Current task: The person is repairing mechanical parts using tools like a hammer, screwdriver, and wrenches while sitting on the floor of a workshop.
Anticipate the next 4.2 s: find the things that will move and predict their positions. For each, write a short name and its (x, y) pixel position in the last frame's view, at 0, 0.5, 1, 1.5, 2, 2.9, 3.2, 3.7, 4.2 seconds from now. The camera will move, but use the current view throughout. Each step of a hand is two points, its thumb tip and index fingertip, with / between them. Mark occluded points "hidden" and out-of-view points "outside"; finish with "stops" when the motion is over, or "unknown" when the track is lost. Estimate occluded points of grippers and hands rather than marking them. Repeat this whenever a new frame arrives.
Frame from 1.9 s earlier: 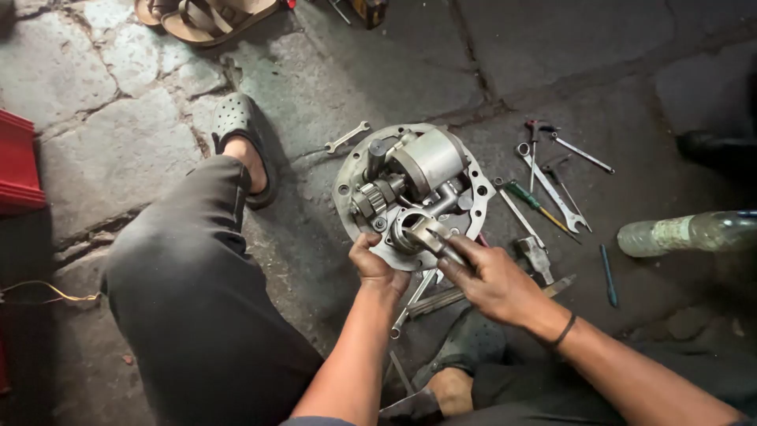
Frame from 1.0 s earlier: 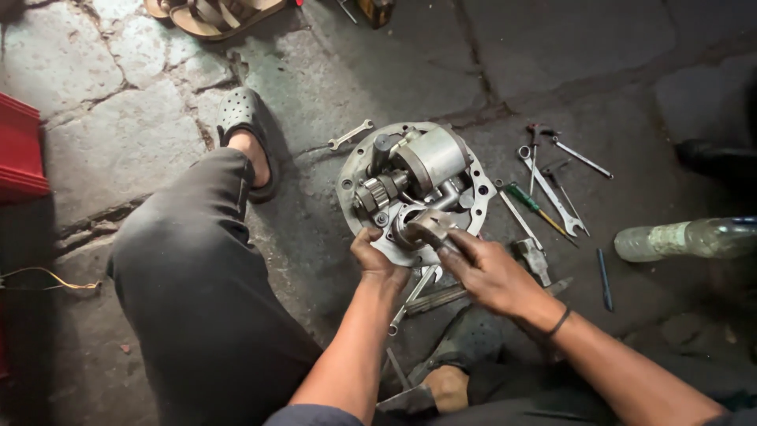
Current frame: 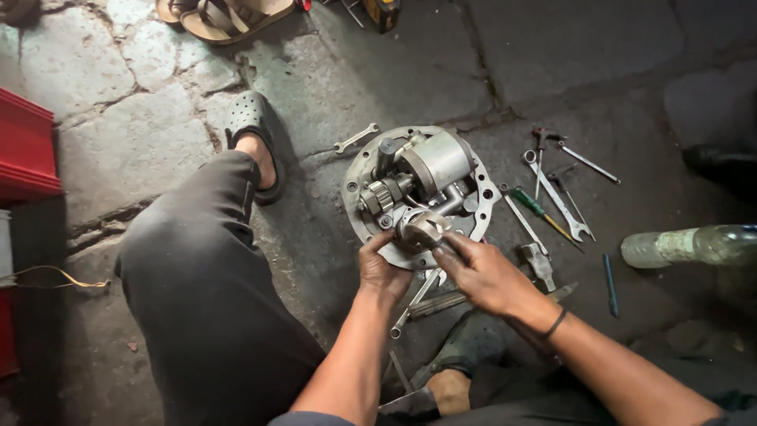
steel claw hammer: (455, 254) (478, 270) (478, 272) (486, 288) (456, 275) (466, 258) (464, 264) (526, 234) (502, 282)
left hand: (391, 230)/(404, 222) (388, 233)/(405, 220) (390, 233)/(404, 219) (390, 234)/(403, 220) (389, 235)/(401, 224) (390, 229)/(403, 217) (390, 231)/(402, 220) (384, 235)/(402, 219) (391, 248)/(399, 228)
right hand: (438, 257)/(432, 240) (459, 222)/(438, 243) (458, 223)/(438, 247) (451, 240)/(443, 251) (435, 268)/(435, 245) (447, 257)/(449, 241) (450, 262)/(447, 240) (531, 187)/(508, 202) (485, 244)/(475, 255)

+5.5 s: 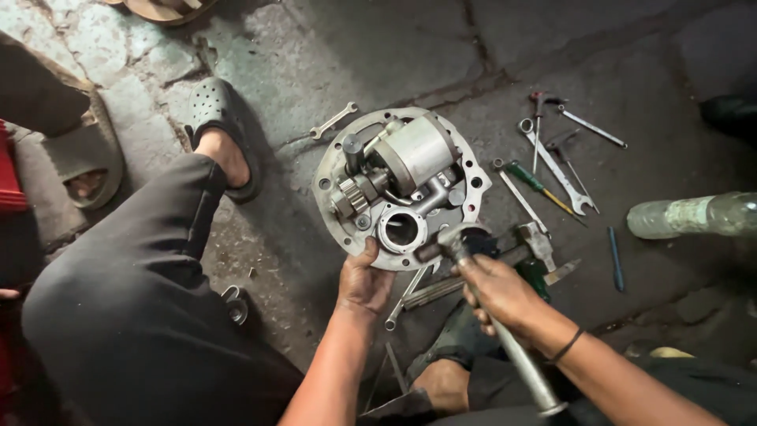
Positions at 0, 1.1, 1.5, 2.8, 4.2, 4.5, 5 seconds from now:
steel claw hammer: (491, 308) (512, 242) (521, 238) (487, 259) (439, 236) (417, 237) (412, 238)
left hand: (372, 235)/(378, 217) (396, 218)/(354, 230) (394, 231)/(361, 243) (393, 227)/(361, 240) (399, 225)/(363, 239) (403, 224)/(366, 239) (399, 229)/(369, 240)
right hand: (467, 259)/(458, 274) (499, 204)/(501, 199) (502, 205)/(508, 188) (482, 225)/(479, 229) (435, 246)/(437, 203) (423, 254)/(412, 208) (418, 254)/(406, 205)

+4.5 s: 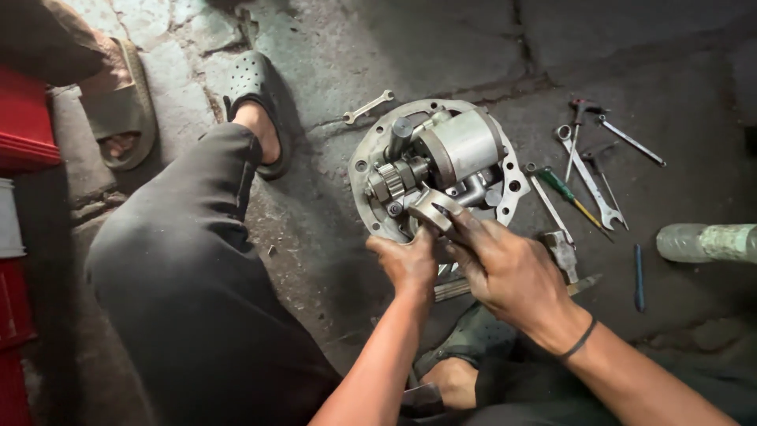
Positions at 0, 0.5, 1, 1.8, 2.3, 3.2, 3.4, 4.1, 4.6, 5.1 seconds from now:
round metal gear pump assembly: (438, 178) (437, 180) (435, 181) (428, 188) (432, 194) (430, 185) (436, 183) (447, 173) (439, 172) (397, 219)
steel claw hammer: (458, 234) (450, 234) (544, 199) (553, 190) (536, 256) (523, 263) stops
left hand: (429, 222)/(388, 234) (424, 228)/(391, 236) (396, 226)/(410, 215) (390, 230)/(415, 216) (388, 234)/(410, 219) (387, 194)/(398, 192) (415, 190)/(414, 184) (441, 185)/(428, 183) (412, 224)/(423, 193) (343, 252)/(369, 247)
right hand: (454, 254)/(448, 205) (449, 253)/(442, 202) (534, 188)/(530, 170) (547, 178)/(557, 159) (528, 209)/(520, 195) (490, 132)/(472, 148) (495, 136)/(464, 152) (509, 132)/(463, 151) (505, 112)/(453, 127) (468, 155)/(459, 166)

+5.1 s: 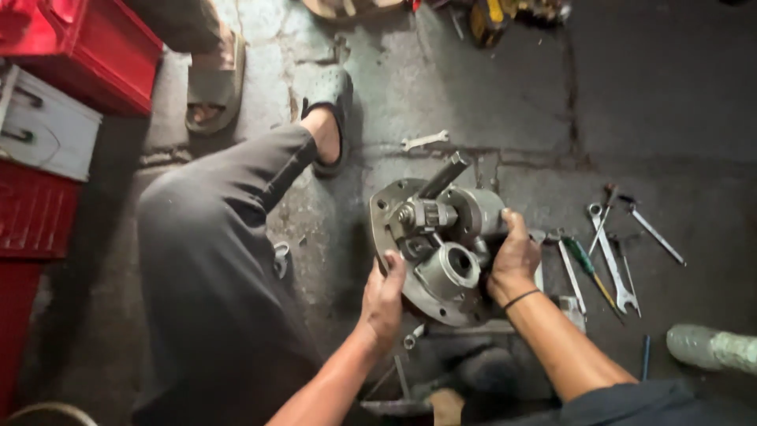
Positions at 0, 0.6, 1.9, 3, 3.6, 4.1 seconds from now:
round metal gear pump assembly: (438, 243) (425, 252) (390, 270) (444, 251) stops
left hand: (392, 251)/(407, 258) (426, 262)/(411, 249) (315, 240)/(336, 260) (377, 231)/(390, 243) (393, 213)/(389, 230) (422, 275)/(370, 207)
right hand: (511, 210)/(499, 219) (492, 234)/(458, 251) (440, 221)/(441, 227) (494, 204)/(495, 228) (524, 213)/(501, 228) (520, 211)/(526, 211)

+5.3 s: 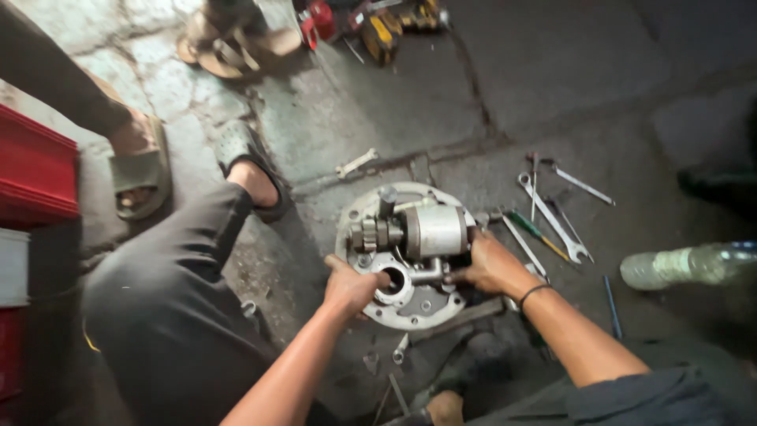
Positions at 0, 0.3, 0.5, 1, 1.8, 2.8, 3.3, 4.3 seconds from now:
round metal gear pump assembly: (406, 252) (404, 246) (409, 242) (409, 237) (413, 245) (413, 251) stops
left hand: (386, 276)/(339, 264) (380, 267)/(336, 255) (385, 263)/(334, 251) (385, 259)/(327, 247) (387, 265)/(354, 250) (387, 279)/(351, 255) (399, 288)/(361, 291) (386, 279)/(369, 279)
right hand: (448, 281)/(463, 229) (458, 249)/(464, 220) (415, 202)/(428, 133) (416, 133)/(478, 25) (426, 214)/(422, 172) (441, 266)/(437, 198) (449, 265)/(480, 248) (452, 284)/(476, 247)

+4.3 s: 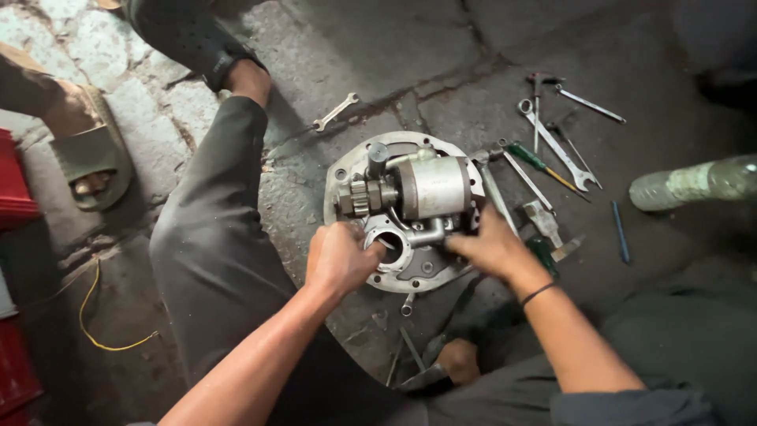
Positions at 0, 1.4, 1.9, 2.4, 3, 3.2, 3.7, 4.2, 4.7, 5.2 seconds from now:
round metal gear pump assembly: (405, 211) (420, 207) (416, 204) (410, 195) (409, 194) (416, 200) (420, 204) (418, 203) (419, 200) (421, 196)
large screwdriver with dark green handle: (545, 260) (618, 179) (539, 146) (462, 186) (496, 245) (504, 241) (497, 230) (517, 154) (487, 181) (483, 169)
left hand: (379, 247)/(361, 248) (401, 240)/(352, 233) (393, 233)/(347, 230) (389, 226)/(331, 247) (392, 227)/(381, 234) (390, 229)/(368, 228) (396, 232)/(371, 224) (397, 232)/(372, 222) (397, 231)/(368, 220) (398, 229)/(354, 235)
right hand: (451, 240)/(474, 196) (605, 180)/(635, 165) outside/(589, 39) (486, 119)/(490, 148) (541, 187)/(521, 221) (583, 229)/(557, 251) (570, 188)/(555, 220) outside/(588, 69) (564, 66)/(530, 129) (528, 13)/(509, 83)

